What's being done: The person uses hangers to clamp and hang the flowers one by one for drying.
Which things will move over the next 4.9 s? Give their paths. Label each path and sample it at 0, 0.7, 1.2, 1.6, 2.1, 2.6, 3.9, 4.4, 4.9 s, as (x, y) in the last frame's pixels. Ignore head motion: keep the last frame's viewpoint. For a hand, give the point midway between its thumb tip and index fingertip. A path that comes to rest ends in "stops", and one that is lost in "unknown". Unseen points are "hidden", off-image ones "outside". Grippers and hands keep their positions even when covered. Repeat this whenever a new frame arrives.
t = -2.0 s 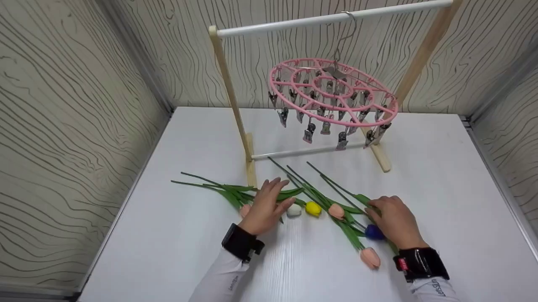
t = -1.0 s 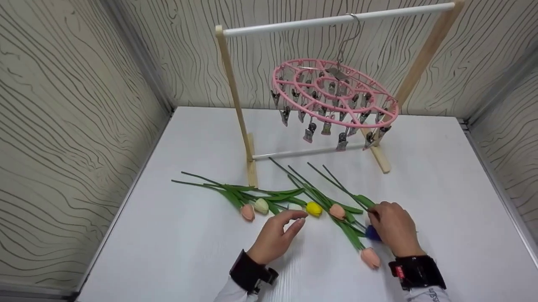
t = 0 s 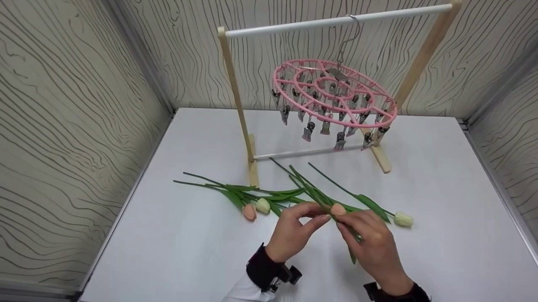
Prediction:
pale blue and white tulip: (330, 212) (322, 203) (315, 197) (312, 190) (301, 179) (296, 164) (298, 148) (301, 144) (303, 143)
left hand: (336, 220) (324, 206) (319, 200) (316, 196) (300, 180) (296, 165) (295, 146) (300, 144) (303, 142)
right hand: (343, 229) (335, 225) (334, 222) (335, 217) (340, 186) (318, 157) (320, 129) (321, 131) (322, 133)

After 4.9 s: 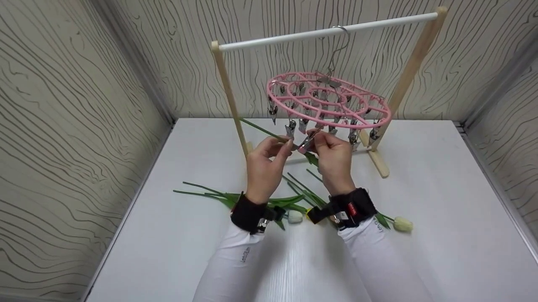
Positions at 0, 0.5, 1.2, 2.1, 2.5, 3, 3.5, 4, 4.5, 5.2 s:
cream white tulip: (388, 218) (388, 218) (388, 218) (388, 218) (388, 218) (388, 218) (353, 202) (355, 203) (359, 206) (361, 205)
left hand: (298, 150) (296, 150) (290, 148) (289, 152) (286, 171) (287, 208) (292, 221) (296, 219) (297, 218) (300, 220)
right hand: (318, 141) (314, 143) (321, 149) (351, 173) (372, 188) (385, 217) (386, 224) (389, 229) (397, 230) (404, 232)

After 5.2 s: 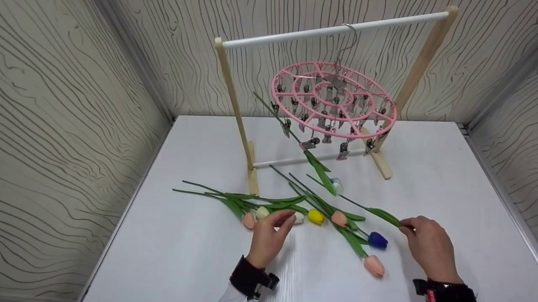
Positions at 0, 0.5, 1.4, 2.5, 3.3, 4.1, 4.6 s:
cream white tulip: (366, 208) (340, 216) (320, 227) (315, 217) (322, 193) (325, 172) (332, 164)
left hand: (302, 221) (303, 224) (312, 223) (312, 217) (322, 192) (329, 172) (337, 166)
right hand: (407, 235) (384, 241) (361, 254) (386, 193) (367, 152) (366, 157) (360, 157)

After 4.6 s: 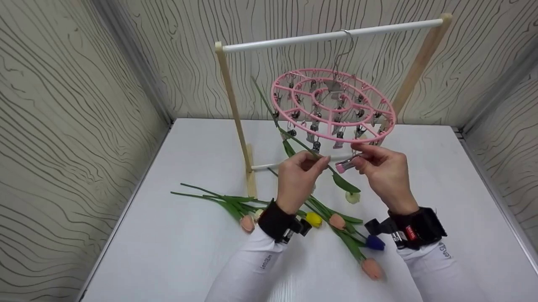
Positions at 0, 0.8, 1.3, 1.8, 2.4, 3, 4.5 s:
cream white tulip: (330, 167) (331, 170) (326, 167) (316, 163) (315, 165) (306, 165) (301, 159)
left hand: (334, 168) (335, 164) (331, 163) (323, 160) (314, 159) (307, 160) (285, 226)
right hand: (357, 160) (350, 167) (348, 164) (364, 173) (371, 184) (373, 189) (354, 235)

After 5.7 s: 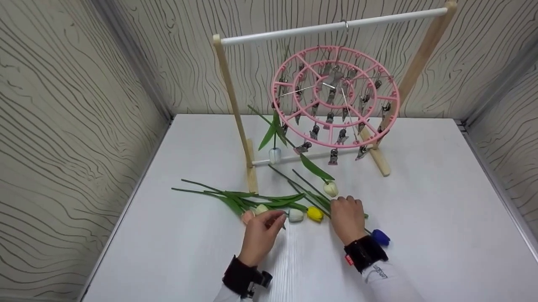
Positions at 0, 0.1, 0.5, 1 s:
peach tulip: (308, 194) (312, 195) (329, 206) (326, 227)
left hand: (292, 222) (293, 222) (300, 224) (305, 224)
right hand: (343, 216) (347, 218) (362, 228) (363, 252)

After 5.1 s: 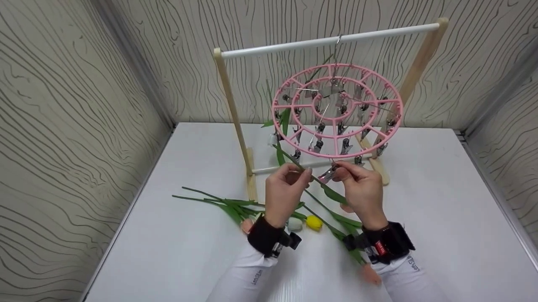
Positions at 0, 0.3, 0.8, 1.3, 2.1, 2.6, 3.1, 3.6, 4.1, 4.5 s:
peach tulip: (320, 182) (322, 182) (321, 182) (318, 181) (310, 175) (301, 169) (298, 168) stops
left hand: (316, 179) (319, 179) (318, 178) (317, 178) (308, 177) (301, 171) (294, 173) (285, 195) (288, 222) (294, 233)
right hand: (341, 173) (341, 174) (340, 174) (338, 175) (352, 191) (360, 199) (365, 204) (369, 213) (372, 225) (360, 241)

